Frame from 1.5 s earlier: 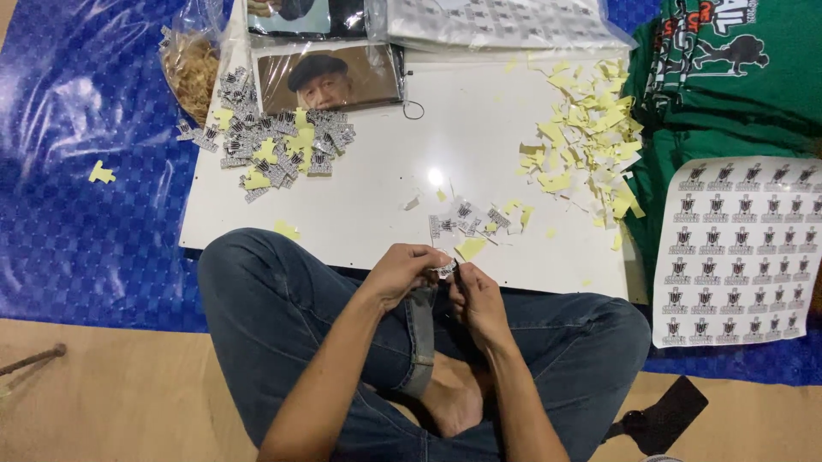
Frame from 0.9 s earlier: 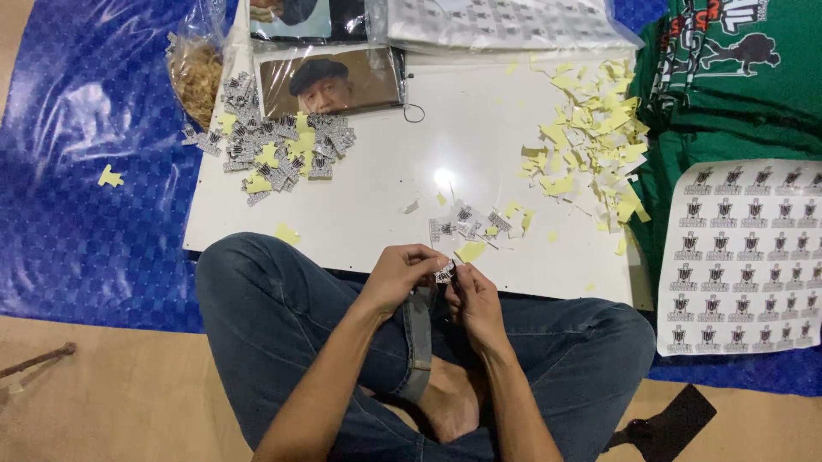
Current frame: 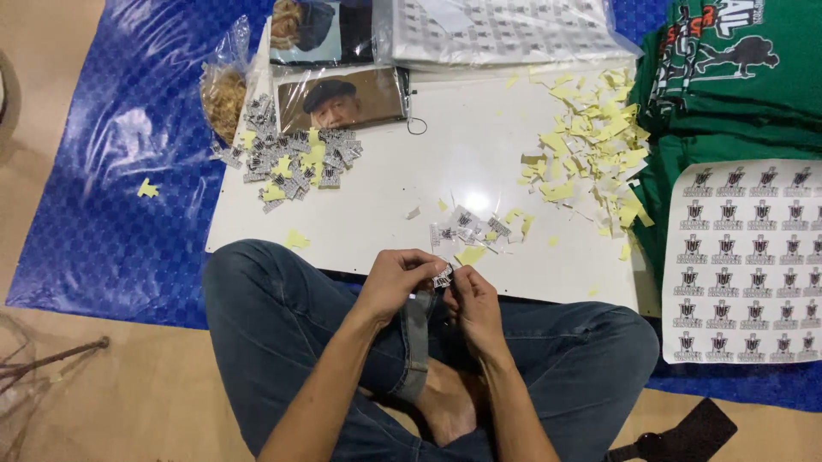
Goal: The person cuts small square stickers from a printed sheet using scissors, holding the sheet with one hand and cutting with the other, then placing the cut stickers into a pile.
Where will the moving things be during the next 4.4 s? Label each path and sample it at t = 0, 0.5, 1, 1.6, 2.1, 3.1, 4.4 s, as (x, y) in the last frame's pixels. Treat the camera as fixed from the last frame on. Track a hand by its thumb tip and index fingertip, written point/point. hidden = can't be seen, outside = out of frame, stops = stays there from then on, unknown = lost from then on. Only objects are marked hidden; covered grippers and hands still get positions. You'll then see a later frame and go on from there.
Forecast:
small black scissors: (452, 275) (458, 278) (472, 292) (503, 287) (502, 276) (464, 266) (460, 252)
trimmed logo sticker: (442, 277) (447, 279) (449, 283) (468, 292) (467, 285) (437, 273) hidden
left hand: (439, 265)/(443, 263) (449, 265)/(449, 260) (446, 270)/(447, 264) (448, 285)/(447, 270) (457, 279)/(448, 263) (428, 268)/(426, 261) (419, 226)/(425, 238)
right hand: (457, 267)/(453, 287) (465, 265)/(454, 286) (444, 291)/(455, 289) (484, 279)/(481, 293) (486, 271)/(484, 284) (447, 265)/(445, 273) (455, 250)/(452, 244)

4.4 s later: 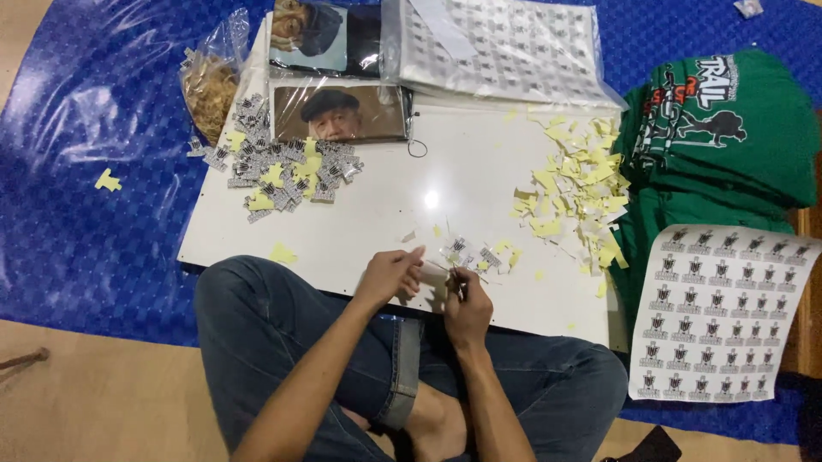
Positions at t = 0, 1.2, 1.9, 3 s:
small black scissors: (460, 282) (482, 270) (471, 275) (455, 276)
left hand: (424, 255)/(426, 266) (436, 281)/(443, 264) (435, 275)/(434, 253) (423, 267)/(422, 266)

